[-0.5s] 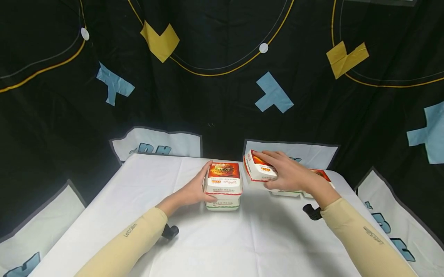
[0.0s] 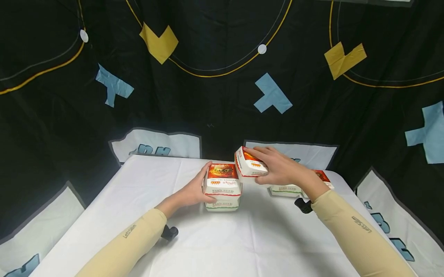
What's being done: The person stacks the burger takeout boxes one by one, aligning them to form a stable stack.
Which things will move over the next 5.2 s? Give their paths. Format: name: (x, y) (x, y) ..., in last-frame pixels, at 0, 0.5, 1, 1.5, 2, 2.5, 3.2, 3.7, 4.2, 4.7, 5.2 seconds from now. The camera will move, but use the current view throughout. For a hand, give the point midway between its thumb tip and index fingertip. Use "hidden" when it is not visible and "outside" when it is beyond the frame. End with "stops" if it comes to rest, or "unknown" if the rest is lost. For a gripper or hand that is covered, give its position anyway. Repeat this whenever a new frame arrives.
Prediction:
red and white burger box: (252, 164) (243, 162) (236, 161) (229, 161) (225, 162) stops
right hand: (244, 163) (236, 161) (228, 159) (221, 161) (216, 162) stops

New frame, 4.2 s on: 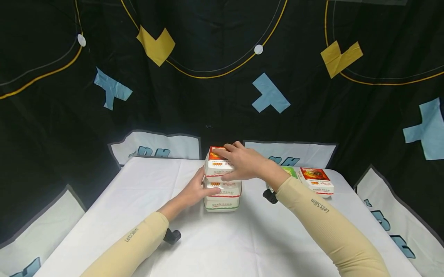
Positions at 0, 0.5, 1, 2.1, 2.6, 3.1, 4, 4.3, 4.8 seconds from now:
left hand: (212, 174) (212, 173) (212, 172) (210, 157) stops
right hand: (213, 164) (213, 164) (213, 164) (212, 164) (214, 164) (225, 164) (246, 163) (252, 165) (258, 168)

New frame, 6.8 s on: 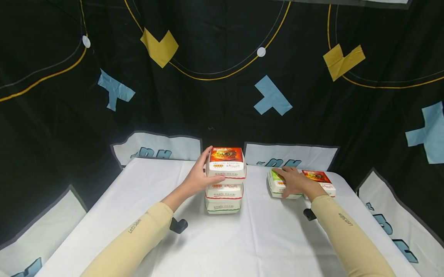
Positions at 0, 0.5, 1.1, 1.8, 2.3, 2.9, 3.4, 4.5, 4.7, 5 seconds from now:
green and white burger box: (284, 185) (284, 184) (284, 185) (282, 182) (279, 178) (276, 170) (272, 160) (265, 148) (263, 145) (262, 143)
right hand: (270, 182) (270, 181) (270, 183) (269, 178) (267, 174) (265, 166) (262, 159) (255, 147) (254, 145) (252, 143)

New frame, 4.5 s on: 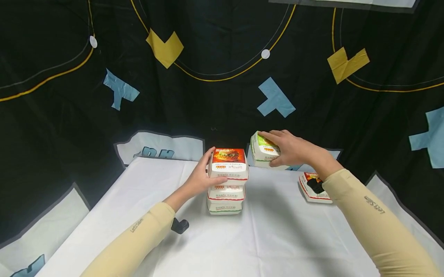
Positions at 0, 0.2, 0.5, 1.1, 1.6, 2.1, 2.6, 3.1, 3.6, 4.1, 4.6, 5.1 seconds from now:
green and white burger box: (269, 150) (267, 147) (265, 145) (258, 145) (247, 146) (239, 148) (232, 149) stops
left hand: (215, 162) (216, 161) (216, 161) (216, 161) (215, 161) (216, 161) (216, 162) (218, 163) (218, 162) (211, 149) stops
right hand: (258, 148) (257, 146) (255, 144) (247, 144) (237, 146) (229, 147) (222, 147) (219, 149) stops

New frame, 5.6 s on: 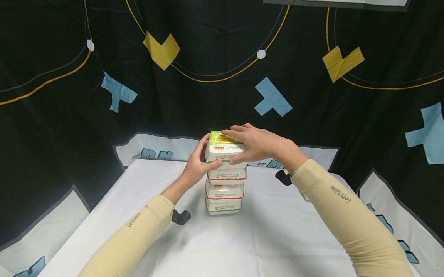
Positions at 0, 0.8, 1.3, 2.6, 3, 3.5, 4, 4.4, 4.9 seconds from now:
right hand: (221, 147) (248, 149) (265, 154) (288, 170) (293, 175) (297, 179) (299, 183) (302, 185) (302, 186)

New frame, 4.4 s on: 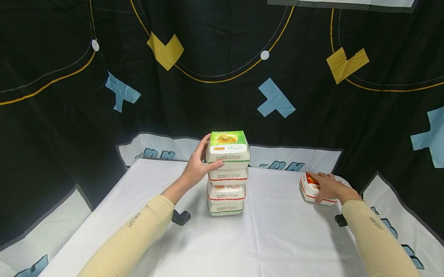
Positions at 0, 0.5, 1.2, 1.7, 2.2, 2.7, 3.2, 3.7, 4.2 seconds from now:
red and white burger box: (320, 189) (319, 189) (319, 190) (321, 191) (323, 188) (321, 185) (316, 179) (309, 172) (305, 168)
right hand: (304, 187) (305, 188) (305, 188) (307, 188) (309, 185) (307, 182) (303, 177) (298, 173) (295, 169)

